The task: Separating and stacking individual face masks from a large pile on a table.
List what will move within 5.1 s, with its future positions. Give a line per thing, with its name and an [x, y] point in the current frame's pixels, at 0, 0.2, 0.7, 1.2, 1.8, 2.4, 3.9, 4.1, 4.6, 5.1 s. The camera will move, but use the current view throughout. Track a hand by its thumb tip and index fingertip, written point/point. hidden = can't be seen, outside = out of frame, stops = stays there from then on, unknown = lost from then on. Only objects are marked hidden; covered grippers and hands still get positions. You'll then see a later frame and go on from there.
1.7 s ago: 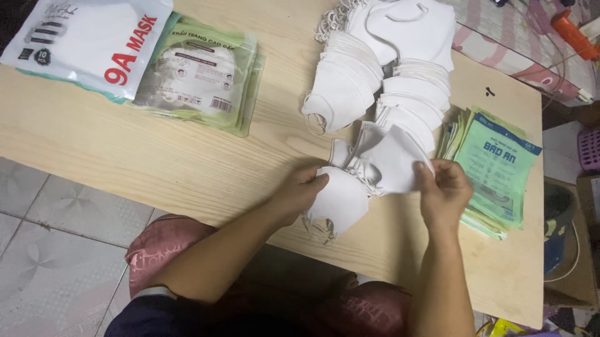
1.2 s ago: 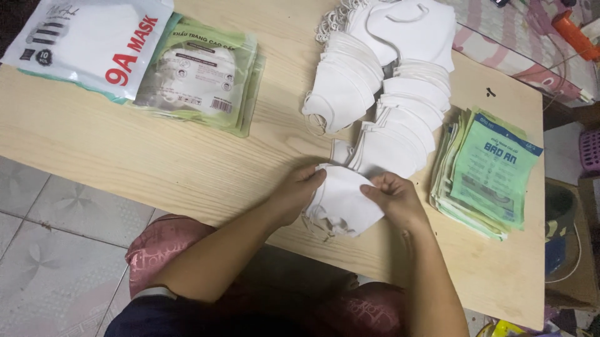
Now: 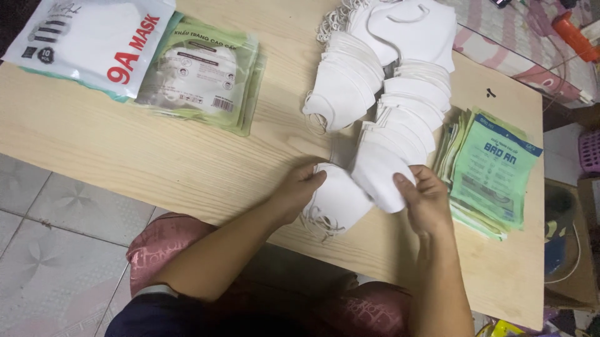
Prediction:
stack of white face masks: [336, 199] [332, 199] [334, 197] [342, 206] [329, 200] [340, 173] [339, 198] stops
white face mask: [382, 176] [384, 188] [346, 193] [346, 203] hidden hidden hidden hidden hidden hidden
white face mask: hidden hidden [386, 155] [386, 155] [371, 187] [347, 171] hidden hidden hidden hidden
white face mask: hidden hidden hidden hidden hidden [403, 140] [350, 196] [344, 198] stops
white face mask: hidden hidden hidden hidden hidden hidden [397, 157] [397, 157] [397, 157] [417, 160]
left hand: [327, 173]/[330, 166] [324, 171]/[328, 166] [330, 167]/[334, 164] [332, 180]/[339, 168] [330, 170]/[332, 166] [336, 143]/[337, 137] [327, 169]/[333, 167] [332, 179]/[336, 173] [331, 184]/[336, 169] [329, 179]/[332, 167]
right hand: [395, 172]/[399, 172] [400, 175]/[402, 174] [352, 183]/[358, 185] [389, 169]/[409, 154] [381, 178]/[387, 177] [382, 181]/[385, 177] [374, 195]/[379, 194] [366, 190]/[370, 192] [393, 173]/[429, 146] [438, 169]/[446, 169]

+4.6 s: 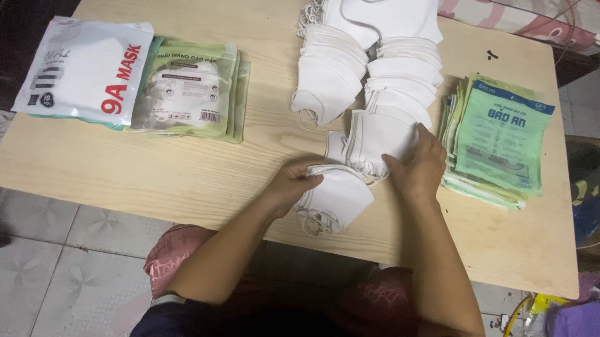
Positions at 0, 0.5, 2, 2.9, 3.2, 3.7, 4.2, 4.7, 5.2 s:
stack of white face masks: [335, 197] [335, 193] [323, 182] [330, 186] [329, 175] [337, 175] [315, 200] stops
white face mask: [386, 140] [405, 141] hidden hidden hidden hidden hidden hidden hidden
left hand: [324, 177]/[328, 161] [321, 172]/[325, 160] [283, 142]/[311, 166] [319, 150]/[334, 162] [318, 167]/[320, 161] [308, 150]/[314, 140] [296, 148]/[308, 164] [298, 151]/[315, 162] [309, 154]/[332, 165]
right hand: [388, 157]/[421, 124] [431, 146]/[438, 145] [324, 195]/[332, 175] [353, 183]/[349, 174] [383, 177]/[370, 159] [347, 183]/[358, 171] [338, 211]/[338, 193] [334, 207]/[331, 188] [337, 201]/[328, 192]

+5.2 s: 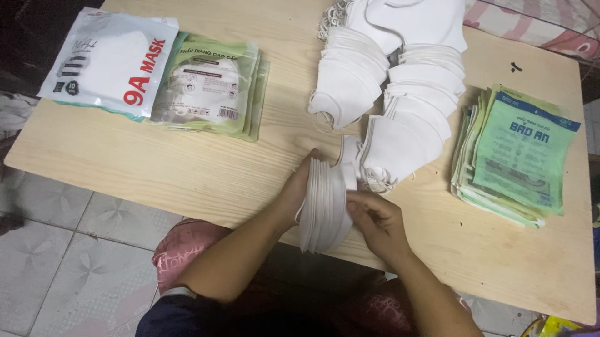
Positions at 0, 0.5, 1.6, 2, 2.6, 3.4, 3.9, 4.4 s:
left hand: [324, 155]/[346, 168] [317, 152]/[332, 169] [317, 152]/[333, 164] [321, 155]/[329, 161] [322, 155]/[329, 158] [326, 158]/[332, 163] stops
right hand: [350, 204]/[341, 194] [348, 206]/[342, 181] [332, 222]/[334, 197] [340, 214]/[337, 197] stops

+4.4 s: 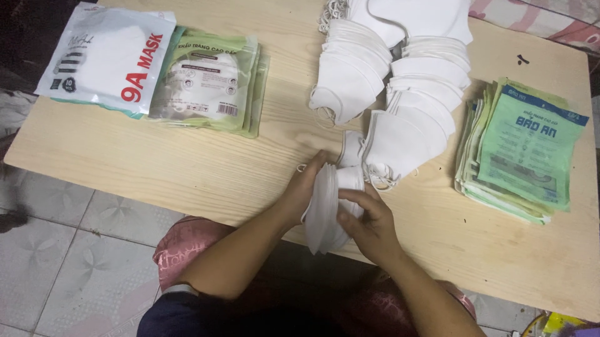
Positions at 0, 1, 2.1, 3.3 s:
left hand: [325, 152]/[334, 159] [328, 154]/[333, 158] [332, 154]/[333, 159] [346, 166]/[342, 172]
right hand: [341, 211]/[339, 194] [336, 213]/[337, 190] [350, 204]/[341, 191] [347, 202]/[351, 182]

